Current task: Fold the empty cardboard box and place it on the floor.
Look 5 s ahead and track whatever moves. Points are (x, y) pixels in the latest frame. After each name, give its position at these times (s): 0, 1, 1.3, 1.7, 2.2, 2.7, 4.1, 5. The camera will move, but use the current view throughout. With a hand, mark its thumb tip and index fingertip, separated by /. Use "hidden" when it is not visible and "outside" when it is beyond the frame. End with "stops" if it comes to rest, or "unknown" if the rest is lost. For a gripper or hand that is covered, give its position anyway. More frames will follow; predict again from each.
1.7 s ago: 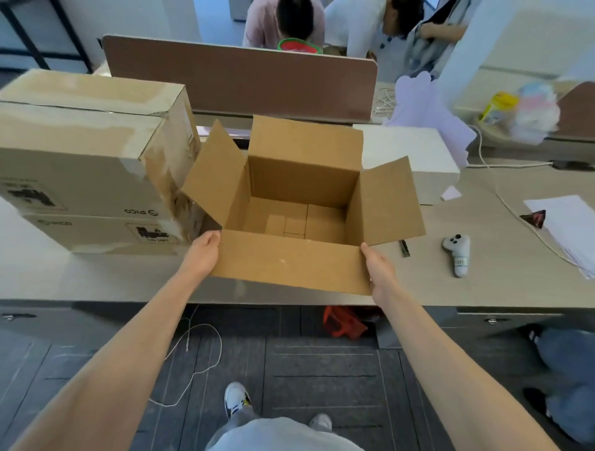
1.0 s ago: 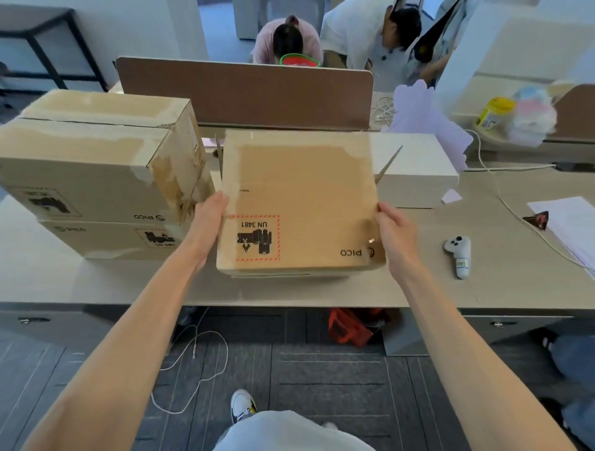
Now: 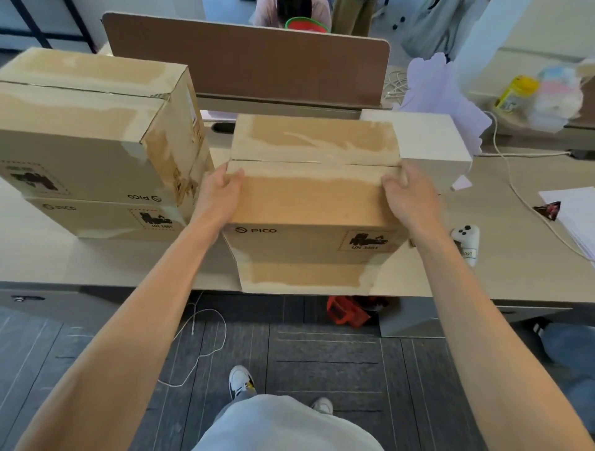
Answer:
empty brown cardboard box: (314, 200) (319, 213) (319, 209) (324, 205) (321, 206) (313, 208) (301, 214) (302, 214)
slim metal utility knife: hidden hidden (409, 221) (407, 213) (378, 182) (313, 193) (253, 192) (252, 188)
left hand: (240, 167)/(244, 164) (300, 171)/(306, 154) (345, 174)/(355, 161) (344, 173)/(351, 170) (315, 177)/(321, 164) (271, 197)/(250, 173) (255, 195)/(240, 186) (259, 194)/(244, 191)
right hand: (389, 173)/(393, 162) (395, 193)/(392, 192) (415, 230)/(416, 224) (410, 225)/(405, 224) (379, 186)/(371, 183) (321, 193)/(317, 194) (267, 188)/(265, 188) (259, 186)/(264, 185)

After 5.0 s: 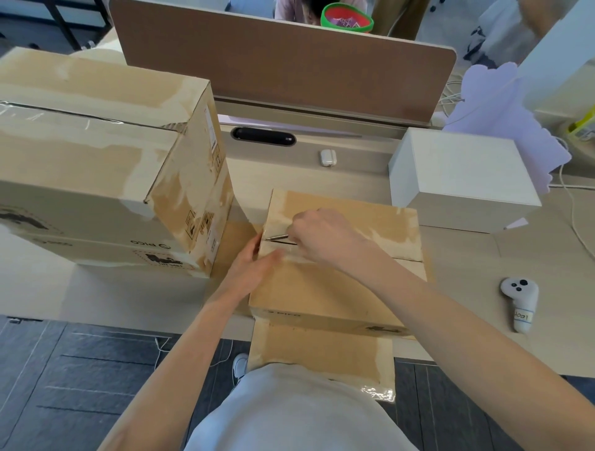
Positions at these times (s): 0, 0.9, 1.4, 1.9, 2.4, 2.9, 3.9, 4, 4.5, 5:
empty brown cardboard box: (337, 270) (335, 271) (337, 273) (355, 273) (351, 273) (340, 276) (343, 274) (342, 274) (358, 277) (355, 280)
slim metal utility knife: (281, 239) (290, 241) (341, 245) (364, 249) (361, 250) (358, 253) (445, 264) (448, 264) (455, 270) (449, 275)
left hand: (288, 245)/(269, 230) (285, 247)/(261, 225) (276, 255)/(297, 238) (321, 258)/(329, 246) (328, 261)/(323, 249) (309, 252)/(314, 232) (358, 255)/(356, 236) (356, 253)/(357, 236) (419, 280)/(415, 263) (425, 273)/(418, 270)
right hand: (289, 239)/(295, 234) (308, 229)/(304, 231) (361, 228)/(351, 228) (389, 235)/(375, 235) (386, 240)/(371, 240) (384, 241)/(368, 239) (468, 250)/(465, 255) (473, 250)/(464, 254) (473, 266)/(470, 274) (473, 274)/(454, 268)

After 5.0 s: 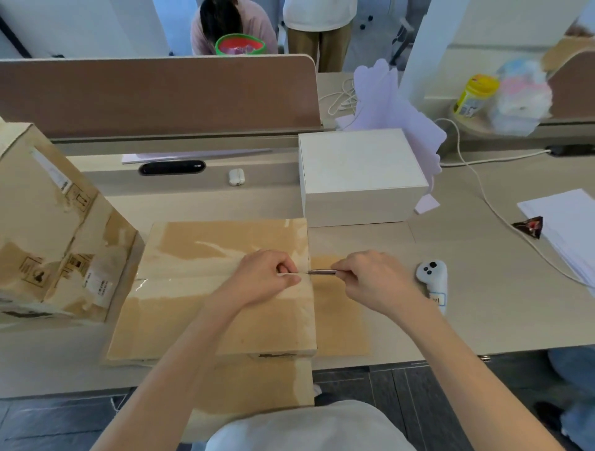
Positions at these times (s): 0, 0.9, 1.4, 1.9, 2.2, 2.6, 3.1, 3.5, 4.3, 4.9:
empty brown cardboard box: (223, 296) (224, 294) (228, 290) (227, 290) (227, 290) (229, 290) (231, 292) (222, 301) (230, 361) (215, 361)
slim metal utility knife: (323, 272) (322, 281) (336, 300) (326, 262) (324, 260) (324, 274) (324, 238) (271, 229) (312, 329) (310, 332)
left hand: (299, 275)/(295, 272) (298, 276)/(296, 275) (302, 274)/(299, 269) (298, 268)/(294, 243) (300, 269)/(292, 221) (294, 268)/(279, 233) (287, 271)/(279, 233) (215, 304)/(214, 273) (161, 329)/(174, 290) (159, 316)/(167, 282)
right hand: (342, 267)/(330, 263) (333, 285)/(319, 290) (348, 303)/(330, 308) (338, 270)/(336, 282) (337, 269)/(338, 280) (337, 280)/(320, 291) (335, 247)/(330, 258) (282, 236)/(282, 239) (321, 343)/(330, 339) (314, 343)/(319, 354)

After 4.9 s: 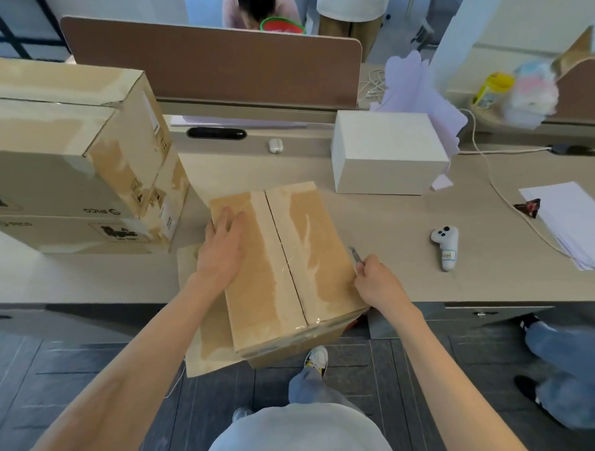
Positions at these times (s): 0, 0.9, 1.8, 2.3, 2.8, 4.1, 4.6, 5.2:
empty brown cardboard box: (279, 274) (283, 252) (277, 236) stops
slim metal utility knife: (356, 257) (290, 171) (282, 166) (285, 168) (283, 168) (289, 172) (290, 170) (283, 170)
left hand: (234, 238)/(239, 213) (250, 191)/(257, 181) (260, 173)/(258, 162) (260, 173)/(255, 164) (258, 176)/(255, 165) (261, 178)/(257, 170) (263, 179)/(260, 170) (258, 178)/(255, 169)
right hand: (360, 264)/(362, 274) (303, 165)/(296, 170) (289, 156)/(284, 162) (296, 158)/(291, 165) (296, 159)/(291, 166) (304, 160)/(298, 170) (307, 157)/(304, 167) (299, 161)/(295, 168)

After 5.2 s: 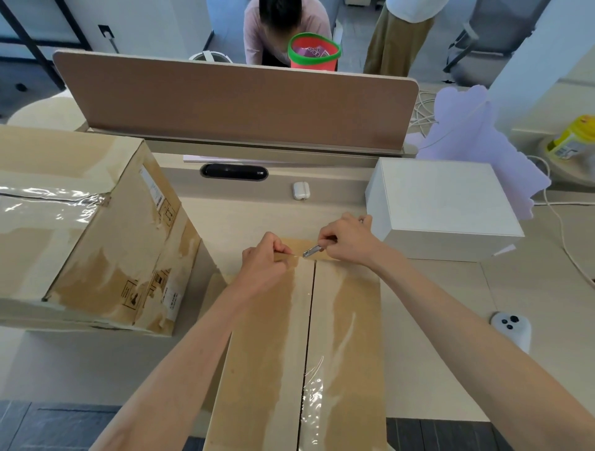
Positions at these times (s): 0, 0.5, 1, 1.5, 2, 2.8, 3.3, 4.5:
slim metal utility knife: (314, 250) (314, 249) (315, 250) (323, 253) (317, 248) (327, 243) (329, 248) (431, 311)
left hand: (282, 261)/(279, 252) (283, 260)/(281, 251) (284, 259)/(280, 251) (283, 260)/(282, 252) (287, 265)/(295, 247) (294, 258)/(293, 244) (299, 258)/(305, 249) (361, 296)/(372, 282)
right hand: (335, 241)/(330, 248) (331, 237)/(327, 247) (328, 240)/(325, 253) (340, 240)/(336, 249) (333, 236)/(329, 246) (344, 231)/(342, 242) (348, 235)/(343, 245) (435, 322)/(440, 331)

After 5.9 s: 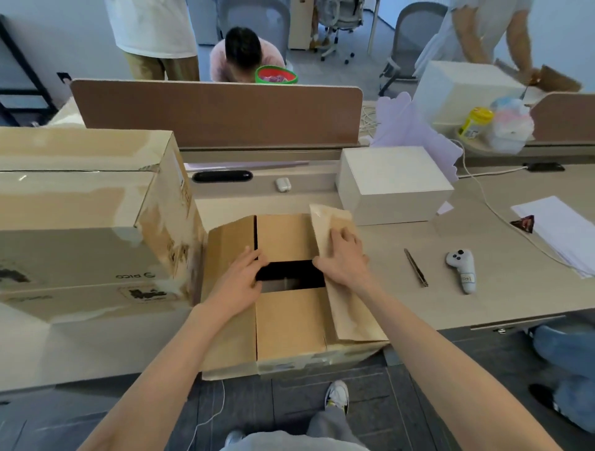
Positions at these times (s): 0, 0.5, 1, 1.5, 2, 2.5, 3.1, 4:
empty brown cardboard box: (290, 293) (307, 279) (302, 278) (307, 263) (304, 270) (296, 260) (320, 277) (429, 242)
left hand: (258, 281)/(268, 259) (257, 266)/(264, 247) (255, 260)/(259, 234) (255, 196)/(237, 178) (299, 278)/(289, 282) (302, 273)/(294, 278) (277, 292)/(247, 256) (424, 46)/(368, 15)
right hand: (317, 259)/(331, 236) (387, 247)/(390, 239) (331, 262)/(322, 220) (339, 181)/(341, 160) (338, 204)/(331, 196) (323, 241)/(331, 262) (343, 258)/(351, 257) outside

